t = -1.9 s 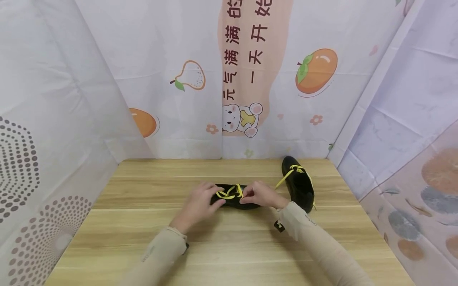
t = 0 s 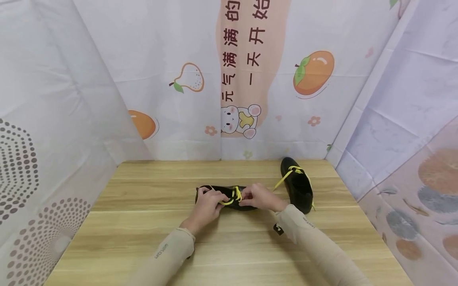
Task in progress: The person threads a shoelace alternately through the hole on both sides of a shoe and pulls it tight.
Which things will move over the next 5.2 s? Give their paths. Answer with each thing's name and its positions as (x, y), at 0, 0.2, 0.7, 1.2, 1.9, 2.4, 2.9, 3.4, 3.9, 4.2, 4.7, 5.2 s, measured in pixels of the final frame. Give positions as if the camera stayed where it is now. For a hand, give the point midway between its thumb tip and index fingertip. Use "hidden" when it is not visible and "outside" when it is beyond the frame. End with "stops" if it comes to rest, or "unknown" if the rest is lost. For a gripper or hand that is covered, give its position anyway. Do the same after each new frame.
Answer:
left hand: (225, 205) (224, 204) (203, 185) (202, 189) (203, 189) (214, 184) (228, 190) stops
right hand: (240, 206) (241, 204) (217, 186) (211, 190) (220, 185) (224, 186) (232, 195) stops

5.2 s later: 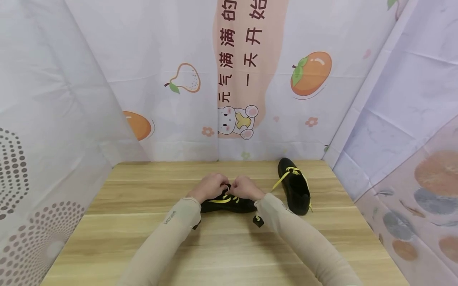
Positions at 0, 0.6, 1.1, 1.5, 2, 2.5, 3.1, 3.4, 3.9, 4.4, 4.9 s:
left hand: (226, 189) (225, 189) (225, 190) (225, 185) (226, 189) (224, 187) (216, 179) (218, 177) (222, 186) (219, 181) (216, 182)

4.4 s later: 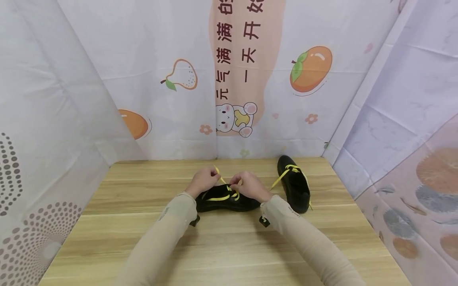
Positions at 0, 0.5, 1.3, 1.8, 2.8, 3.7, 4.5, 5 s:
black shoe: (227, 199) (226, 200) (226, 199) (225, 199) (228, 198) (227, 198) (236, 197) (243, 203)
yellow shoelace: (228, 189) (226, 189) (224, 193) (227, 194) (243, 195) stops
left hand: (217, 180) (214, 182) (215, 186) (203, 191) (204, 204) (204, 202) (223, 213) (232, 211)
right hand: (228, 188) (228, 189) (227, 200) (232, 195) (250, 201) (245, 206) (253, 195) (246, 205)

